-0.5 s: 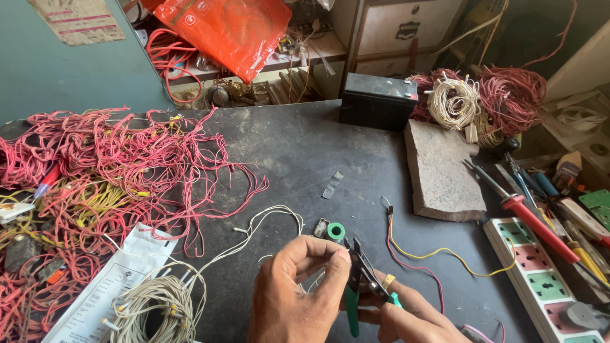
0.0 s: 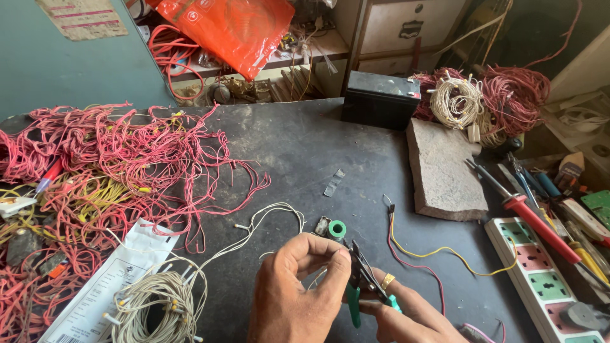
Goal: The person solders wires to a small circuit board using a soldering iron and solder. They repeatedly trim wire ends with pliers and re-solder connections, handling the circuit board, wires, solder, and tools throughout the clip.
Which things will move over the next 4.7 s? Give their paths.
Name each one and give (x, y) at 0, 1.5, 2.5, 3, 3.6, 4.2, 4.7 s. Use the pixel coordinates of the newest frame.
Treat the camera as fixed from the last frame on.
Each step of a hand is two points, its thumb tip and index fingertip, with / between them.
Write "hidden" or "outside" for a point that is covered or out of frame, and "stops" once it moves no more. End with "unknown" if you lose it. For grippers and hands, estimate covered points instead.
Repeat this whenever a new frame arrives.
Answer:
green-handled wire cutter pliers: (364, 281) (368, 283) (415, 258) (418, 246) (403, 239) (358, 182) (358, 182)
white string-light wire: (316, 278) (313, 283) (327, 284) (320, 278) (305, 282) (305, 278) (319, 271)
left hand: (344, 254)/(343, 254) (344, 253)/(344, 256) (358, 264)/(361, 266) (354, 262)/(354, 260) (351, 252)/(350, 249) (345, 254)/(343, 241) (356, 257)/(355, 251)
right hand: (387, 320)/(370, 281) (361, 311)/(362, 278) (376, 268)/(375, 259) (398, 259)/(396, 243) (386, 244)/(403, 216) (374, 205)/(371, 194) (384, 268)/(376, 249)

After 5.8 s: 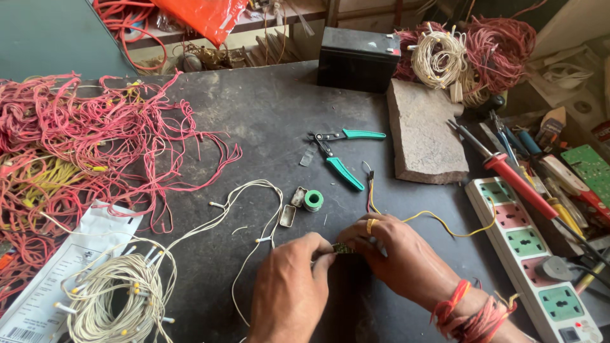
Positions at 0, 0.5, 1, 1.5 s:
right hand: (356, 247)/(342, 238) (357, 239)/(348, 227) (537, 183)/(518, 191) (359, 247)/(347, 211)

